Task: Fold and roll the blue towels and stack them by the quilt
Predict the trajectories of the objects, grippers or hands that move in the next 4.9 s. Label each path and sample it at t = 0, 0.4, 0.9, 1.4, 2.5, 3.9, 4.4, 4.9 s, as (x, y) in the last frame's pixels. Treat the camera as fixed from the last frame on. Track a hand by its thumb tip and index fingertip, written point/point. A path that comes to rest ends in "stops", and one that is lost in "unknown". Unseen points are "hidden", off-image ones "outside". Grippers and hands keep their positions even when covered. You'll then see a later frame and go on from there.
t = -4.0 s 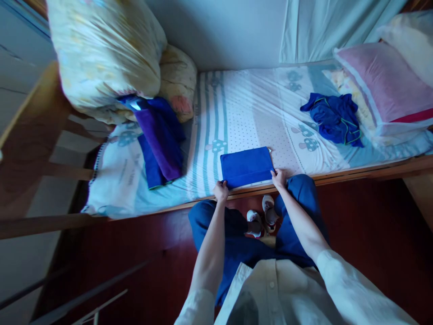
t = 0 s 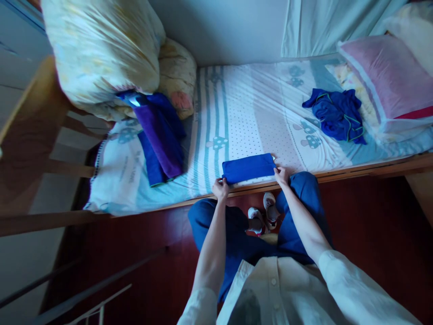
thick royal blue towel: (248, 168) (248, 167) (248, 166) (249, 173) (246, 168) (246, 168) (245, 168) (230, 177)
left hand: (223, 178)/(224, 178) (233, 178)/(233, 171) (230, 182)/(233, 170) (228, 188)/(235, 179) (223, 172)/(221, 169) (224, 169)/(222, 178) (234, 174)/(228, 170) (216, 189)/(207, 176)
right hand: (275, 168)/(275, 169) (270, 169)/(266, 165) (272, 171)/(266, 164) (274, 175)/(269, 173) (269, 160)/(272, 162) (269, 161)/(272, 159) (250, 178)/(247, 153) (212, 181)/(219, 176)

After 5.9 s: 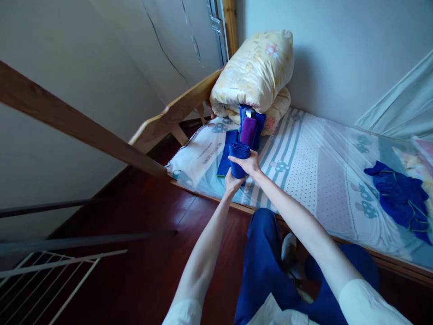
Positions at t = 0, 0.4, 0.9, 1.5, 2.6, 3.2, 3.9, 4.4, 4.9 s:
thin blue towel with white tag: (395, 198) (395, 198) (395, 198) (395, 198) (395, 198) (395, 198) (392, 190) (372, 208) (374, 251)
left hand: (246, 176)/(239, 168) (244, 177)/(235, 172) (244, 177)/(235, 171) (242, 188)/(224, 175) (297, 218)/(302, 208) (295, 216)/(299, 207) (292, 217)/(297, 207) (297, 218)/(299, 205) (313, 273)/(317, 259)
right hand: (227, 155)/(234, 154) (225, 159)/(232, 158) (225, 158)/(232, 157) (248, 183)/(262, 169) (389, 256)/(384, 249) (376, 199)/(382, 197) (381, 195)/(380, 192) (345, 226)/(342, 223) (373, 286)/(357, 281)

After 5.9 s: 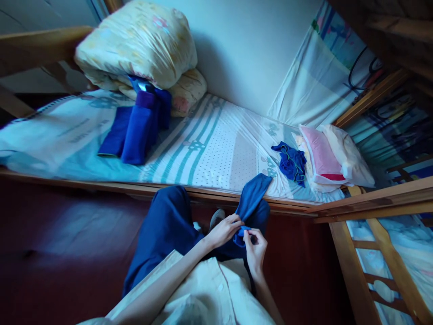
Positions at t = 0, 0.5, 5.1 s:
thin blue towel with white tag: (250, 200) (241, 204) (176, 213)
right hand: (246, 230)/(244, 234) (251, 229)/(248, 229) (309, 215)/(305, 212)

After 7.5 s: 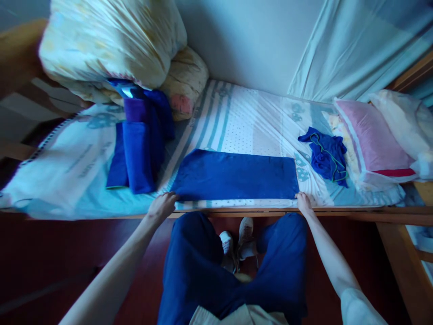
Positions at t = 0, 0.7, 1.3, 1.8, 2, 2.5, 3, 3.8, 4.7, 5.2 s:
left hand: (172, 202)/(180, 199) (228, 184)/(227, 174) (227, 182)/(228, 173) (227, 183)/(228, 173) (227, 183)/(228, 173) (228, 183)/(228, 172) (228, 183)/(228, 172) (227, 181)/(228, 173) (175, 182)/(182, 178) (193, 150)/(196, 150)
right hand: (300, 199)/(294, 197) (225, 177)/(222, 168) (240, 178)/(236, 168) (275, 178)/(271, 171) (288, 179)/(286, 172) (286, 179)/(284, 172) (292, 175)/(295, 169) (236, 179)/(235, 171) stops

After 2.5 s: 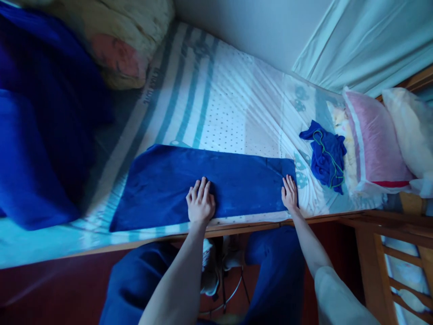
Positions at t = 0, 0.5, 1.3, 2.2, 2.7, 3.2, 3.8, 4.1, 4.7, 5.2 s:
thin blue towel with white tag: (210, 184) (210, 184) (210, 184) (219, 184) (218, 187) (216, 186) (212, 185) stops
left hand: (211, 195)/(211, 179) (211, 194)/(212, 179) (210, 192)/(212, 180) (123, 200)/(135, 191) (154, 145)/(159, 145) unknown
right hand: (284, 187)/(282, 178) (290, 181)/(294, 174) (223, 189)/(221, 176) (221, 190)/(220, 174) (219, 190)/(220, 175) (219, 190)/(220, 174) (219, 190)/(220, 174) (220, 190)/(220, 175) (217, 188)/(219, 174) (230, 180)/(235, 166)

